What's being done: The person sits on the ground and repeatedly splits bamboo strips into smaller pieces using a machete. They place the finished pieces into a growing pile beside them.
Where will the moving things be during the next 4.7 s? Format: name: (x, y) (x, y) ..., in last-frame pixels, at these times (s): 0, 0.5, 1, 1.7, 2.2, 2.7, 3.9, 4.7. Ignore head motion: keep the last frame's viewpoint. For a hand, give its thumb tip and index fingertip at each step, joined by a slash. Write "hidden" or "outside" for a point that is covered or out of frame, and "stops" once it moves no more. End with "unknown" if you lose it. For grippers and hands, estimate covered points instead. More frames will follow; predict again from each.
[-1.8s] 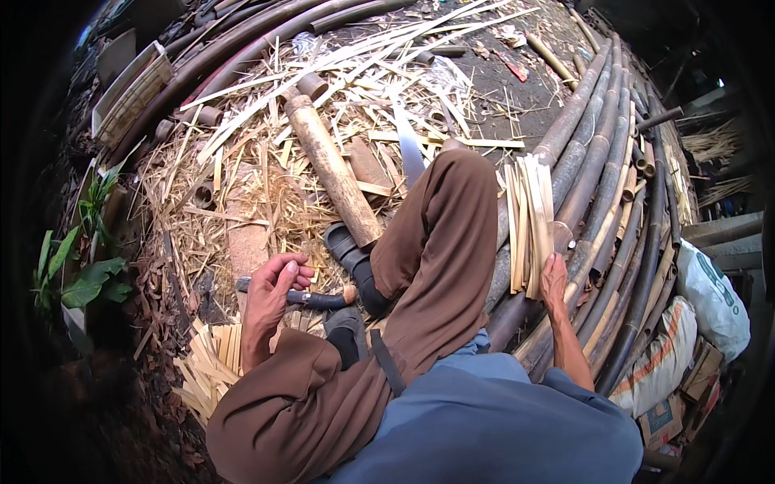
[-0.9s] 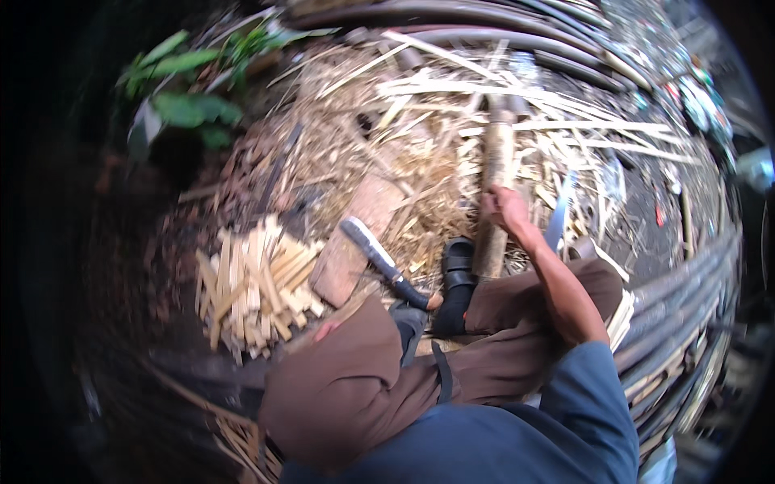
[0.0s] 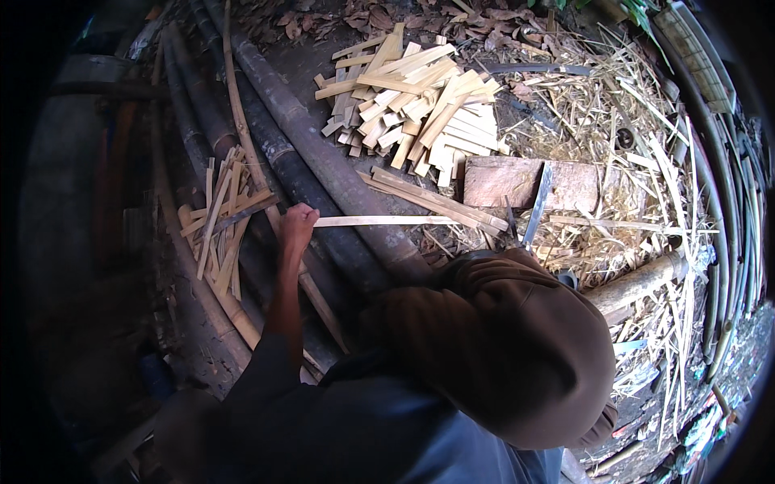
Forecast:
machete with black handle: (536, 208) (540, 214) (567, 225) (546, 203) (525, 157) (570, 225) (556, 220) (586, 154)
flat bamboo strip: (438, 200) (445, 202) (512, 163) (553, 175) (585, 201) (602, 210) (601, 205) (567, 179)
left hand: (319, 214)/(313, 212) (409, 185)/(413, 182) (442, 176)/(464, 163) (490, 99)/(495, 113) (546, 143)/(533, 154) (585, 149)/(563, 159) (586, 138)/(580, 142) (545, 191)/(552, 181)
right hand: (510, 263)/(514, 261) (524, 256)/(525, 253) (533, 255)/(539, 254) (518, 244)/(524, 246) (516, 220)/(521, 220) (554, 242)/(543, 244) (538, 239)/(527, 244) (589, 214)/(592, 216)

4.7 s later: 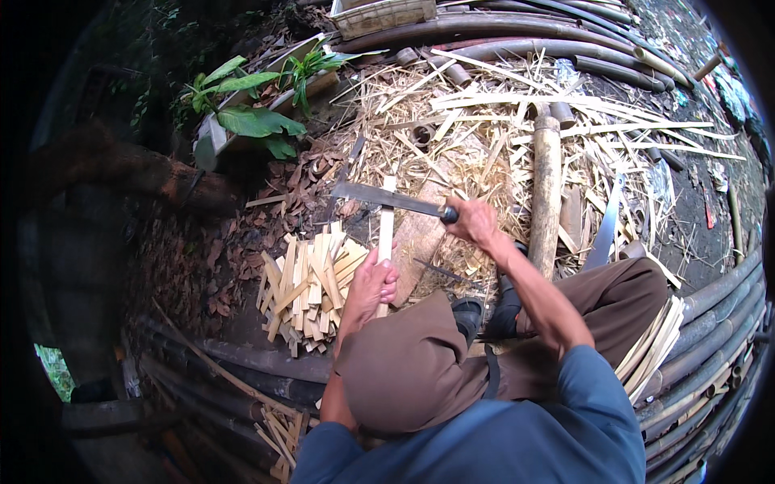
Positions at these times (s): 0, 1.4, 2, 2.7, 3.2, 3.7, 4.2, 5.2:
machete with black handle: (394, 200) (476, 180) (439, 196) (429, 204) (423, 197) (399, 181) (393, 200) (356, 242)
flat bamboo strip: (386, 240) (360, 227) (401, 223) (431, 229) (435, 227) (423, 227) (405, 229) (377, 234)
left hand: (389, 260)/(393, 245) (347, 219)/(343, 212) (416, 220)/(410, 218) (439, 234)/(432, 222) (440, 233)/(435, 218) (433, 233)/(429, 220) (382, 233)/(392, 244) (318, 236)/(335, 241)
right hand: (447, 216)/(451, 212) (477, 217)/(481, 210) (462, 245)/(453, 224) (457, 235)/(453, 265) (453, 246)/(438, 226) (446, 249)/(435, 225) (425, 252)/(430, 223) (391, 280)/(400, 277)

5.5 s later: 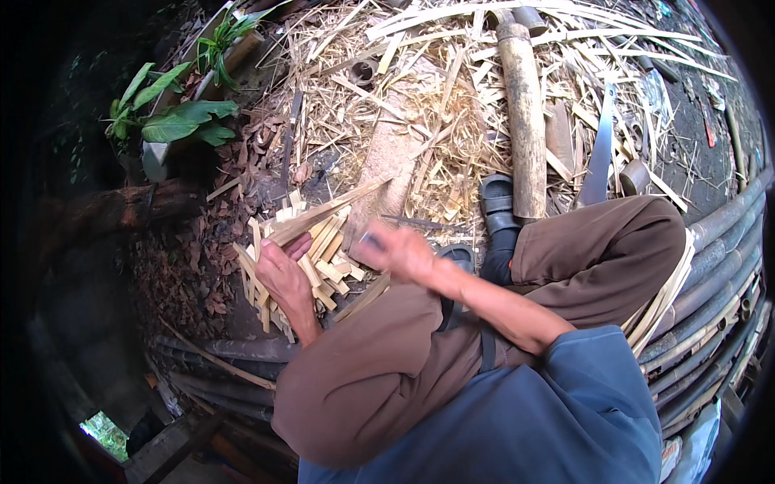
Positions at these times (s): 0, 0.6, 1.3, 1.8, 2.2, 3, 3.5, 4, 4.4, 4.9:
machete with black handle: (345, 227) (329, 198) (373, 215) (432, 165) (405, 138) (367, 149) (360, 152) (361, 142) (384, 152) (394, 148)
flat bamboo strip: (327, 209) (326, 201) (323, 204) (319, 175) (346, 154) (376, 155) (375, 157) (361, 178) (366, 166) (378, 148)
left hand: (263, 238)/(289, 230) (258, 230)/(285, 227) (262, 224)/(286, 219) (242, 175)/(274, 147) (338, 142)/(333, 128) (393, 164)/(383, 161) (391, 163)/(382, 157) (276, 119)/(255, 93) (370, 24)/(365, 30) (339, 60)/(354, 54)
right hand: (362, 246)/(370, 234) (374, 230)/(385, 228) (411, 233)/(420, 226) (445, 191)/(451, 209) (441, 207)/(447, 211) (429, 224)/(422, 189) (423, 222)/(414, 187) (424, 214)/(415, 181) (419, 203)/(415, 171) (411, 185)/(413, 160)

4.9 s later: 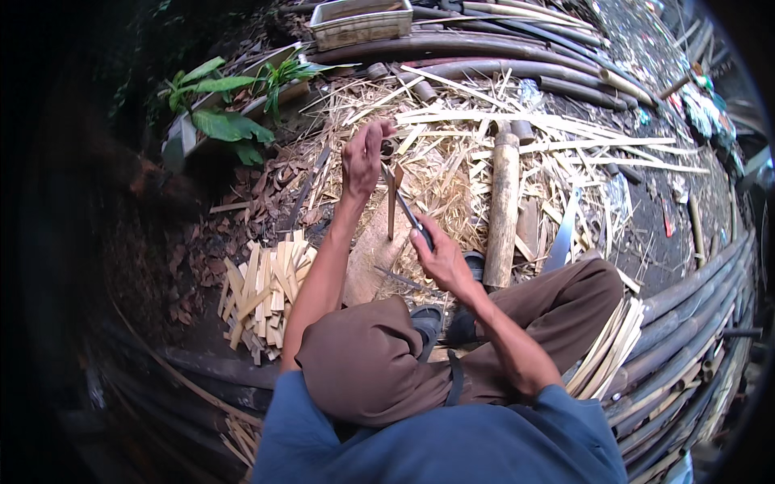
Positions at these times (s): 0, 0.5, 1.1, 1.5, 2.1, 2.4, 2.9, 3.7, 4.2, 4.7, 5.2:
machete with black handle: (403, 206) (439, 181) (440, 157) (415, 135) (403, 191) (379, 212) (384, 218) (361, 214) (392, 222) (402, 226) (407, 237)
flat bamboo strip: (392, 203) (410, 191) (418, 147) (392, 146) (378, 173) (345, 204) (359, 219) (365, 217) (375, 220) (380, 215) (374, 219)
thin bamboo slat: hidden hidden (439, 162) (439, 163) (411, 177) hidden hidden hidden hidden hidden (479, 192)
left hand: (389, 131)/(395, 131) (445, 145)/(420, 148) (424, 127)/(421, 144) (394, 126)/(398, 142) (345, 135)/(351, 156) (293, 177)/(311, 189) (312, 200)/(323, 207) (320, 196)/(329, 202) (326, 203)/(332, 207) (328, 198)/(333, 206) (317, 196)/(323, 203)
right hand: (411, 235)/(414, 219) (432, 224)/(439, 218) (448, 215)/(454, 190) (423, 191)/(426, 171) (406, 240)/(412, 219) (384, 272)/(393, 263) (387, 273)/(395, 266) (388, 282)/(395, 272) (397, 280)/(399, 268) (402, 285)/(405, 274) (409, 284)/(413, 276)

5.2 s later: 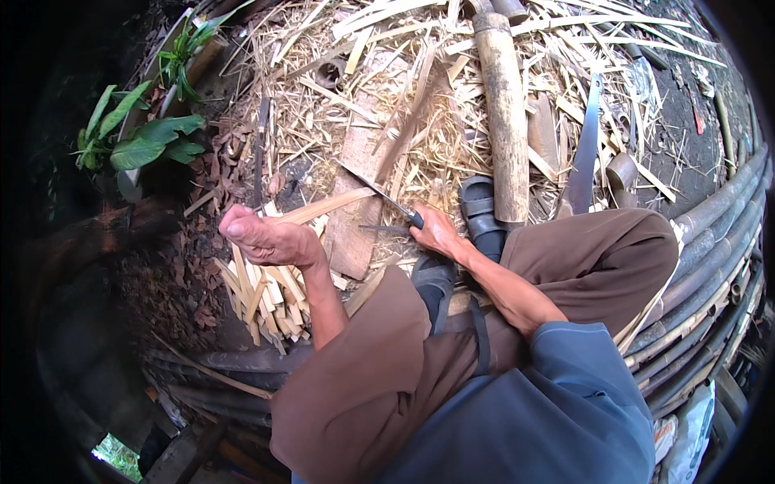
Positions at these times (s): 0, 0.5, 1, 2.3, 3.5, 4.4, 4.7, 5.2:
machete with black handle: (381, 194) (364, 193) (381, 200) (409, 197) (409, 197) (409, 197) (409, 197) (405, 188)
flat bamboo strip: (320, 208) (316, 220) (321, 210) (304, 224) (373, 188) (262, 210) (281, 197) (285, 226)
thin bamboo slat: (406, 127) (406, 127) (406, 127) (473, 81) (458, 102) (643, 305) hidden hidden
left hand: (227, 229)/(250, 213) (220, 253)/(260, 243) (219, 232)/(259, 231) (273, 206)/(295, 206) (393, 180)/(381, 195) (191, 209)/(223, 161) (261, 196)/(282, 182) (247, 206)/(257, 191)
right hand: (407, 229)/(409, 218) (400, 238)/(402, 224) (408, 237)/(411, 223) (453, 102)/(458, 107) (468, 103)/(448, 101) (684, 258)/(692, 242) (448, 206)/(446, 186) (442, 222)/(441, 194)

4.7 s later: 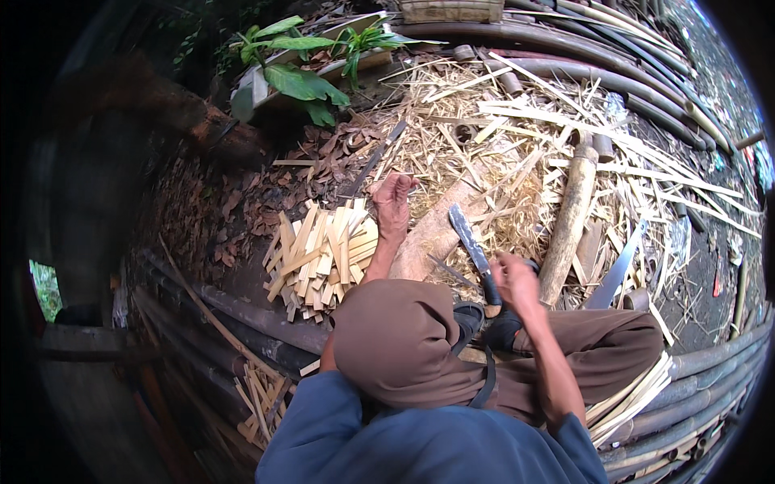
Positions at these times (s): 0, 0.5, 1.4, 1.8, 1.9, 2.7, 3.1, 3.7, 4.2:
machete with black handle: (473, 252) (470, 248) (485, 191) (471, 205) (468, 203) (463, 187) (460, 177) (464, 179) (446, 177)
flat bamboo strip: (409, 189) (408, 206) (436, 195) (465, 228) (465, 230) (467, 223) (468, 221) (458, 218) (459, 210)
left hand: (401, 178)/(413, 181) (393, 176)/(405, 172) (430, 193)/(444, 201) (454, 221)/(466, 236) (456, 224)/(468, 237) (458, 217)/(471, 230) (456, 217)/(467, 230) (434, 214)/(444, 210) (455, 208)/(444, 224)
right hand: (502, 270)/(507, 255) (484, 288)/(494, 265) (495, 250)/(496, 220) (489, 243)/(474, 252) (488, 243)/(472, 253) (483, 249)/(476, 228) (480, 251)/(475, 226) (478, 237)/(476, 216) (463, 236)/(464, 221)

